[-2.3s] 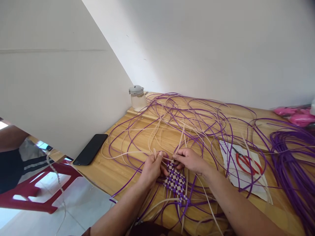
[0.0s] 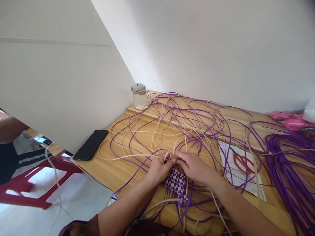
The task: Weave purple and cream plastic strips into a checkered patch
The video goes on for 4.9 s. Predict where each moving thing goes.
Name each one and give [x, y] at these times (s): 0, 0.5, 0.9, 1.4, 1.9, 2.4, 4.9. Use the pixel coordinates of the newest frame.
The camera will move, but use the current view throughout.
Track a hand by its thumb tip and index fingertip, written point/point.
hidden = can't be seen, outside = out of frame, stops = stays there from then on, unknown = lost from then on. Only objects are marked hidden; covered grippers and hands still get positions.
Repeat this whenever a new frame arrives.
long cream plastic strip: [176, 146] [175, 148] [174, 141] [176, 143] [180, 148] [181, 149] hidden
left hand: [176, 159]/[171, 165] [174, 157]/[169, 166] [175, 159]/[173, 165] [171, 154]/[171, 164] [163, 152]/[164, 162] [162, 170]/[161, 178] [167, 166]/[166, 173]
right hand: [180, 160]/[178, 164] [184, 159]/[184, 164] [172, 149]/[176, 156] [172, 154]/[175, 159] [172, 160]/[176, 164] [178, 157]/[178, 160] unknown

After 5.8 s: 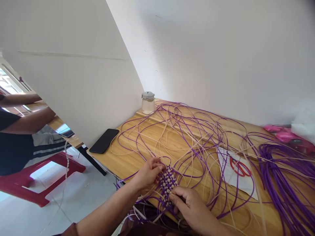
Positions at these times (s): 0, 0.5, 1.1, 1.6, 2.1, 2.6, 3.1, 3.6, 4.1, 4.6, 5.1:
purple and cream checkered woven patch: [168, 186] [174, 192] [171, 185] [174, 192] [174, 188] stops
long cream plastic strip: hidden hidden hidden [176, 164] [182, 170] [174, 163] [173, 160] stops
left hand: [164, 167]/[162, 161] [176, 179]/[172, 171] [179, 168]/[175, 166] [178, 171]/[176, 171] [178, 169]/[177, 162] [177, 167]/[173, 165] [175, 166]/[173, 164] [175, 167]/[173, 164] [177, 169]/[174, 166] [178, 170]/[175, 166] [179, 169]/[176, 167]
right hand: [170, 194]/[175, 207] [169, 219]/[178, 228] [163, 205]/[165, 214] [178, 165]/[177, 171] [177, 154]/[171, 149] [175, 161]/[172, 161] [178, 159]/[176, 161] [179, 163]/[179, 165] [179, 164]/[177, 164] [176, 157]/[177, 161] [176, 156]/[169, 155]

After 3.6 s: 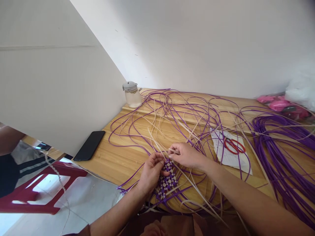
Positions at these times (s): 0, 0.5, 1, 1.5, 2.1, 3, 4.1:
long cream plastic strip: [165, 153] [164, 154] [165, 152] [165, 152] [161, 156] [170, 161] [166, 156]
right hand: [171, 155]/[171, 156] [170, 156]/[168, 157] [166, 149]/[168, 153] [166, 149]/[158, 149] [166, 156]/[161, 155] [169, 163]/[163, 161] [170, 154]/[164, 156]

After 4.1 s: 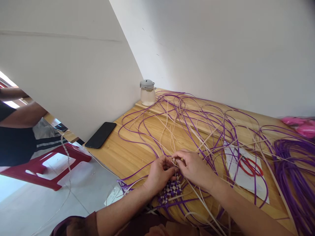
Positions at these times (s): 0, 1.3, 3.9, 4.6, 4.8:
long cream plastic strip: [175, 161] [178, 164] [185, 96] [184, 143] [184, 145]
right hand: [180, 160]/[173, 161] [183, 166]/[176, 168] [183, 107]/[177, 107] [175, 161]/[172, 162] [175, 162]/[174, 163]

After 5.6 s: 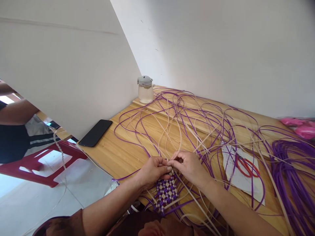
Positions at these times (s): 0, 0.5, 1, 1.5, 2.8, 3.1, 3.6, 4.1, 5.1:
long cream plastic strip: [179, 146] [172, 161] [174, 169] [171, 162] [175, 169] [176, 169] [178, 174] [177, 178] [166, 166]
left hand: [176, 168]/[170, 168] [177, 171]/[170, 169] [179, 173]/[171, 169] [178, 173]/[170, 169] [177, 174]/[170, 170] [177, 173]/[171, 170] [178, 174]/[170, 171] [177, 174]/[171, 171] [173, 176]/[172, 173]
right hand: [169, 161]/[171, 163] [172, 169]/[174, 167] [180, 169]/[179, 171] [173, 162]/[168, 163] [182, 171]/[182, 171] [184, 172]/[182, 176] [185, 175]/[182, 177] [183, 180]/[183, 184] [173, 168]/[166, 172]

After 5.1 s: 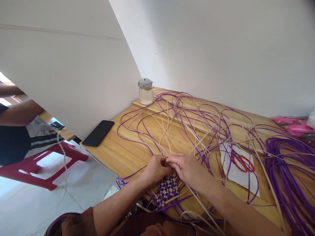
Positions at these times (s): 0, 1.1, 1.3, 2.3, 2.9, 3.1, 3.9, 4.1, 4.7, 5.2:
long cream plastic strip: [167, 162] [151, 153] [152, 156] [141, 108] [139, 133] [144, 115] [139, 116] [166, 33] [168, 159] [161, 149]
right hand: [174, 163]/[167, 167] [154, 150]/[148, 158] [164, 164]/[161, 164] [137, 101]/[123, 107] [138, 128]/[137, 132] [138, 103]/[133, 109] [137, 92]/[142, 104] [171, 34]/[153, 62] [176, 163]/[171, 165] [167, 158]/[165, 160]

